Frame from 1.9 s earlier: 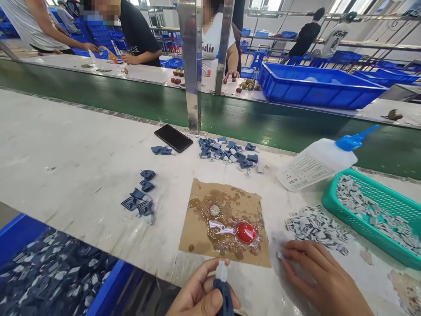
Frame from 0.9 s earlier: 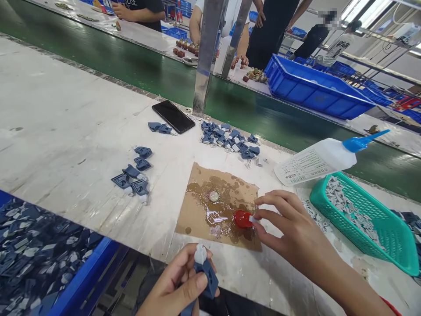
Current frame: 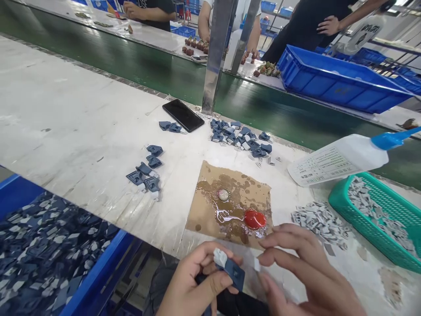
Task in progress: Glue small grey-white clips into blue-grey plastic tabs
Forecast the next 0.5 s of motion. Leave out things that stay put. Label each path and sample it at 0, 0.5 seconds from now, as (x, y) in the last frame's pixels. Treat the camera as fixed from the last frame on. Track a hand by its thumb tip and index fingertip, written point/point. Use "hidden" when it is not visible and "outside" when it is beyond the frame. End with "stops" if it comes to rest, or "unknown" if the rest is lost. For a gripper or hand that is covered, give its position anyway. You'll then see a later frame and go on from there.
small grey-white clip: (257, 263) (236, 273)
right hand: (267, 264)/(263, 262) (248, 275)/(242, 274)

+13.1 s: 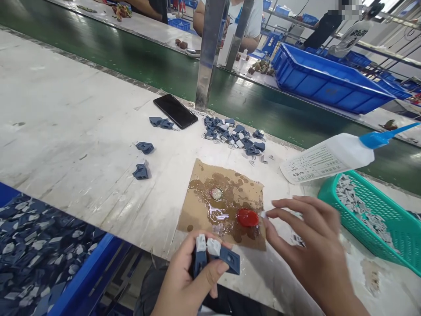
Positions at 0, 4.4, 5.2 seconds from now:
bunch of blue-grey plastic tabs: (212, 256) hidden (220, 256)
right hand: (268, 218)/(268, 217) (309, 273)/(299, 262) (296, 263)/(294, 258)

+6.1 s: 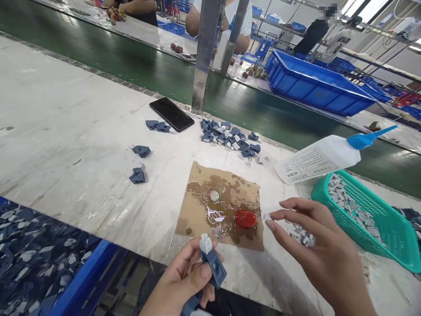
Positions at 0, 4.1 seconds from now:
right hand: (271, 221)/(270, 217) (261, 219)/(258, 218)

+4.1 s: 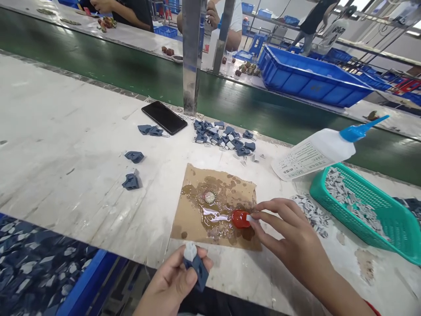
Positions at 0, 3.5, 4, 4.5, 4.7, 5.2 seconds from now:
blue-grey plastic tab: (132, 182) (132, 182) (133, 202) (136, 233) (191, 248) (209, 257)
small grey-white clip: hidden hidden (287, 249) (279, 241) (255, 222) (260, 214)

